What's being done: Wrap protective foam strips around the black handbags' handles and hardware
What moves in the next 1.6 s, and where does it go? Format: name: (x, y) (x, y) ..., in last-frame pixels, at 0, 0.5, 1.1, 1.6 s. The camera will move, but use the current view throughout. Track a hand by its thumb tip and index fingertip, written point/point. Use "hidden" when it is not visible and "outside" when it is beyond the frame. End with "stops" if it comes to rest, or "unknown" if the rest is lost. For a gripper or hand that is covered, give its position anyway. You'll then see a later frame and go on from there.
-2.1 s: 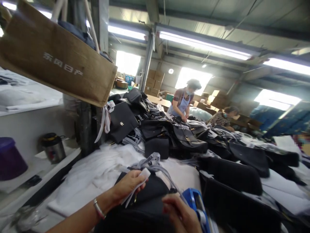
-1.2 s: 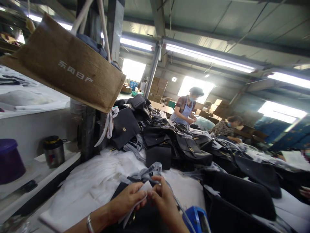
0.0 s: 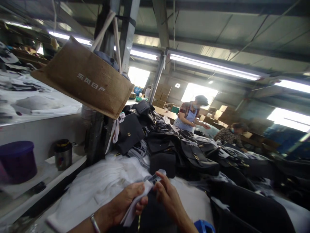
left hand: (146, 187)/(151, 191) (140, 195)/(143, 209) (137, 200)/(143, 212) (141, 209)/(142, 214)
right hand: (157, 184)/(153, 176) (147, 182)/(146, 186) (140, 202)/(142, 202) (140, 204)/(142, 203)

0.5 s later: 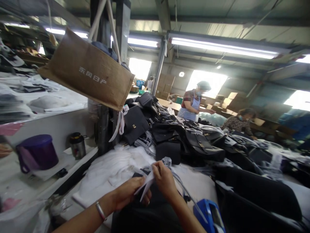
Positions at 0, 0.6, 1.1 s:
left hand: (148, 176)/(151, 187) (145, 180)/(151, 189) (149, 187)/(150, 190)
right hand: (154, 166)/(153, 169) (148, 182)/(150, 182) (149, 183)/(150, 183)

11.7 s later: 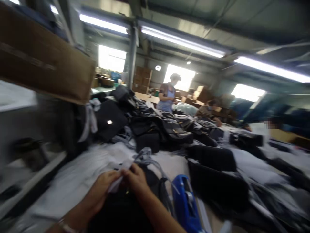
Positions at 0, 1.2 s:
black handbag strap with buckle: (163, 191) (158, 186)
left hand: (126, 170)/(126, 177) (116, 182)/(119, 187)
right hand: (119, 169)/(121, 168) (156, 192)/(159, 189)

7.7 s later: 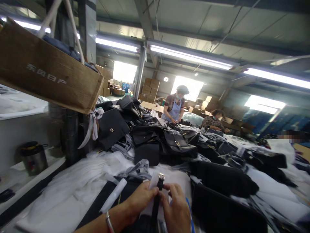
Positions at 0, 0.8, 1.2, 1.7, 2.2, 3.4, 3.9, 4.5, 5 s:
white foam sheet: (153, 192) (169, 200) (169, 203) (168, 204) (170, 196) (167, 201) (169, 201) (165, 201) (163, 201)
black handbag strap with buckle: (159, 190) (166, 191) (166, 191) (166, 193) (168, 190) (168, 191) (163, 206) hidden hidden
left hand: (162, 189)/(166, 189) (170, 190)/(175, 192) (170, 201)/(176, 196) (168, 200)/(173, 198) unknown
right hand: (163, 191)/(162, 188) (171, 180)/(170, 178) (172, 179)/(170, 181) (171, 181)/(169, 182) (173, 181)/(171, 185) (172, 196)/(166, 190) (172, 196)/(173, 194) (170, 190)/(172, 193) (173, 192)/(174, 194)

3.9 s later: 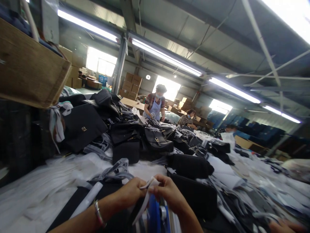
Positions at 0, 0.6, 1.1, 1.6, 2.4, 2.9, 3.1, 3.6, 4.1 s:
left hand: (156, 191)/(155, 202) (151, 185)/(154, 194) (153, 192)/(154, 194) (153, 188)/(151, 192) (153, 188)/(148, 190) (150, 193)/(151, 196) (151, 198)/(154, 198) (148, 198)/(154, 199) (152, 186)/(155, 184)
right hand: (150, 188)/(151, 186) (148, 184)/(150, 186) (151, 185)/(152, 187) (151, 186)/(152, 186) (153, 188)/(150, 185) (154, 186)/(154, 185) stops

